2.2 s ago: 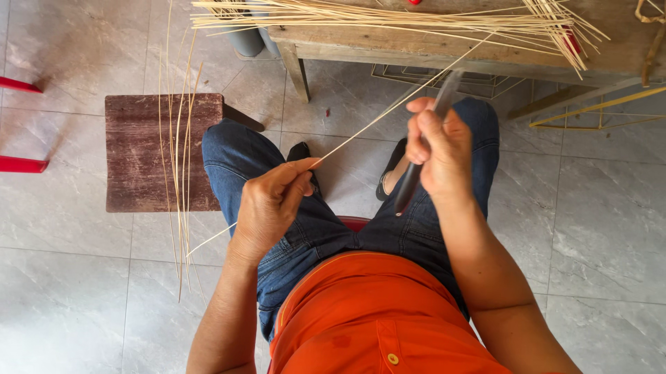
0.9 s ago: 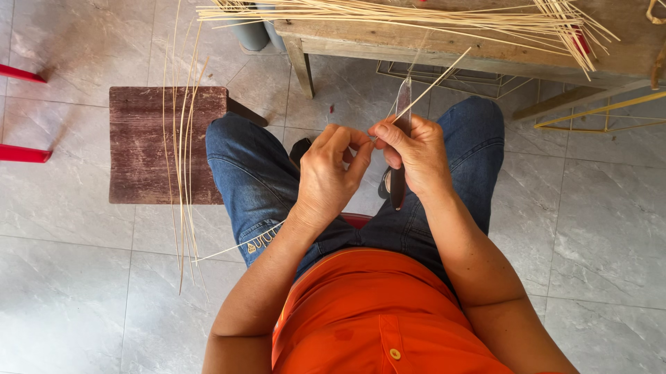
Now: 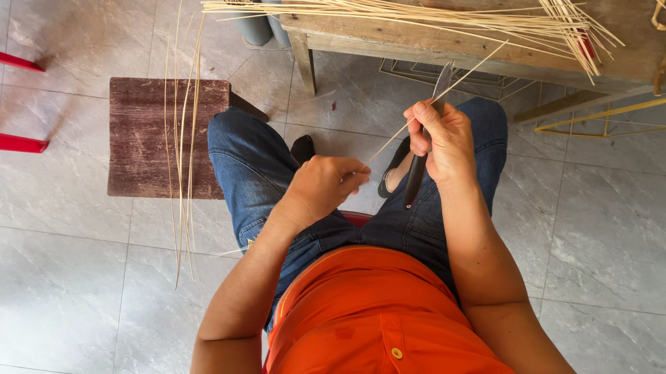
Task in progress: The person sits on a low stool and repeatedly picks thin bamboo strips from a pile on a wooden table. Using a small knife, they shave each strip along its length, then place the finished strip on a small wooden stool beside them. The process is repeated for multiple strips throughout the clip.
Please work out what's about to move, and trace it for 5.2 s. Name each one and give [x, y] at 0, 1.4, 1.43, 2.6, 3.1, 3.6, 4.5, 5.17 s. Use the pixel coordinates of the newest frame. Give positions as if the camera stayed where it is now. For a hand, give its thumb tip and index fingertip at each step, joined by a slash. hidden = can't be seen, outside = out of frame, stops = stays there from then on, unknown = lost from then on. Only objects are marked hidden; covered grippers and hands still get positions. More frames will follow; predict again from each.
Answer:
small black-handled knife: [428, 135] [451, 139] [454, 140] [446, 154] [436, 157] [460, 154] [412, 173] [419, 145]
thin bamboo strip: [364, 165] [337, 140] [338, 138] [174, 163] [165, 155] [172, 129] hidden hidden
left hand: [368, 174]/[364, 164] [225, 169]/[238, 153] [221, 169]/[233, 153] [159, 191]/[165, 177] [153, 200]/[161, 184] [165, 179]/[179, 165] [395, 156]/[377, 150] [400, 131]/[391, 123]
right hand: [422, 102]/[412, 110] [451, 109]/[441, 99] [456, 108]/[446, 99] [448, 117]/[441, 113] [438, 120]/[428, 115] [512, 107]/[487, 151] [421, 139]/[410, 187] [423, 104]/[417, 154]

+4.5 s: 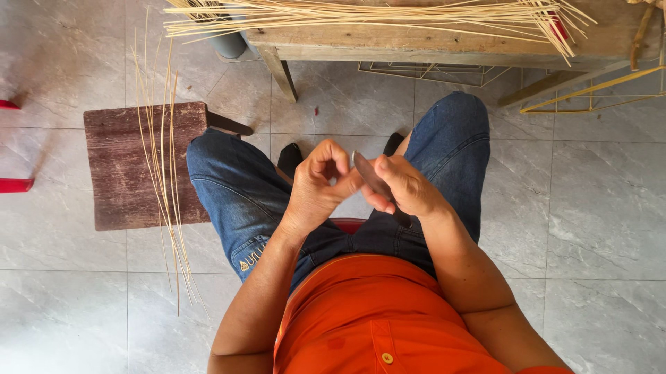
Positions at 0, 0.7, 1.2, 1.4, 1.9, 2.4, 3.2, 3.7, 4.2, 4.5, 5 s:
small black-handled knife: [382, 190] [389, 157] [390, 147] [390, 146] [400, 129] [399, 121] [397, 121] [388, 130] [401, 141] [391, 164] [429, 140]
thin bamboo strip: hidden hidden hidden hidden hidden hidden outside outside [340, 91] [335, 129] [352, 145]
left hand: [365, 173]/[345, 169] [370, 142]/[360, 135] [371, 127]/[359, 126] [374, 119]/[364, 116] [371, 56]/[365, 55] [361, 7]/outside outside outside [330, 98]/[328, 95] [325, 138]/[330, 135] [317, 172]/[324, 169]
right hand: [386, 157]/[383, 202] [387, 115]/[389, 164] [387, 103]/[366, 141] [388, 102]/[365, 136] [418, 82]/[384, 97] [415, 76]/[384, 91] [411, 75]/[381, 90] [396, 93]/[384, 93] [389, 107]/[377, 94] [374, 149]/[362, 109] [418, 112]/[407, 91]

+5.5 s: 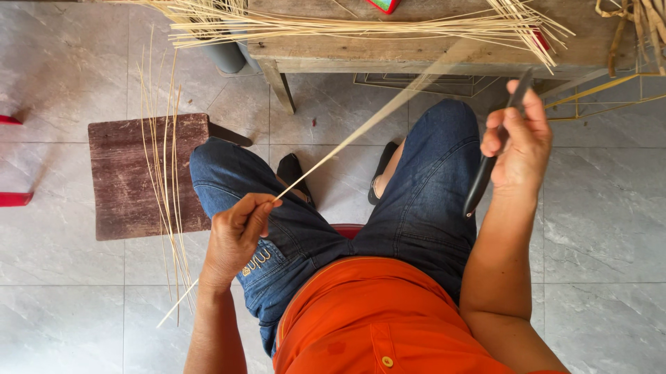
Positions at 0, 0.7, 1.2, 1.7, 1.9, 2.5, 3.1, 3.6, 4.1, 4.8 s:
small black-handled knife: [497, 143] [397, 176] [449, 164] [416, 170] [465, 153] [391, 194] [471, 159] [392, 190] [453, 166] [398, 201]
thin bamboo strip: [307, 173] [350, 160] [334, 157] [341, 180] [316, 196] [351, 168] [307, 197] [334, 176] [316, 190] [379, 177]
left hand: [272, 205]/[279, 204] [311, 196]/[317, 195] [302, 190]/[311, 189] [313, 202]/[319, 204] [292, 211]/[298, 213] [322, 192]/[329, 190] [286, 209]/[293, 208] [311, 193]/[316, 191] [296, 204]/[300, 202] [335, 202]/[344, 207]
right hand: [509, 104]/[515, 81] [387, 165]/[380, 131] [441, 136]/[449, 95] [406, 148]/[397, 129] [465, 124]/[463, 104] [378, 179]/[366, 151] [472, 127]/[469, 109] [383, 179]/[370, 150] [450, 137]/[443, 119] [384, 186]/[367, 162]

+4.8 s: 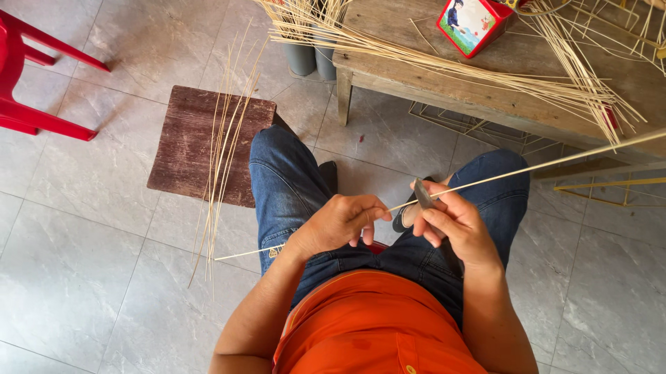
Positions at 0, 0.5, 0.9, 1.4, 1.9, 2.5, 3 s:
small black-handled knife: [438, 226] [492, 204] [476, 204] [457, 204] [566, 186] [432, 212] [542, 202]
thin bamboo strip: [427, 198] [373, 199] [330, 202] [393, 205] [318, 205] [396, 186] [318, 176]
left hand: [381, 210]/[387, 218] [344, 213]/[351, 217] [341, 195]/[350, 198] [401, 202]/[407, 206] [329, 200]/[334, 206] [369, 197]/[375, 201] [311, 183]/[322, 184]
right hand: [428, 210]/[417, 184] [495, 168]/[495, 151] unknown

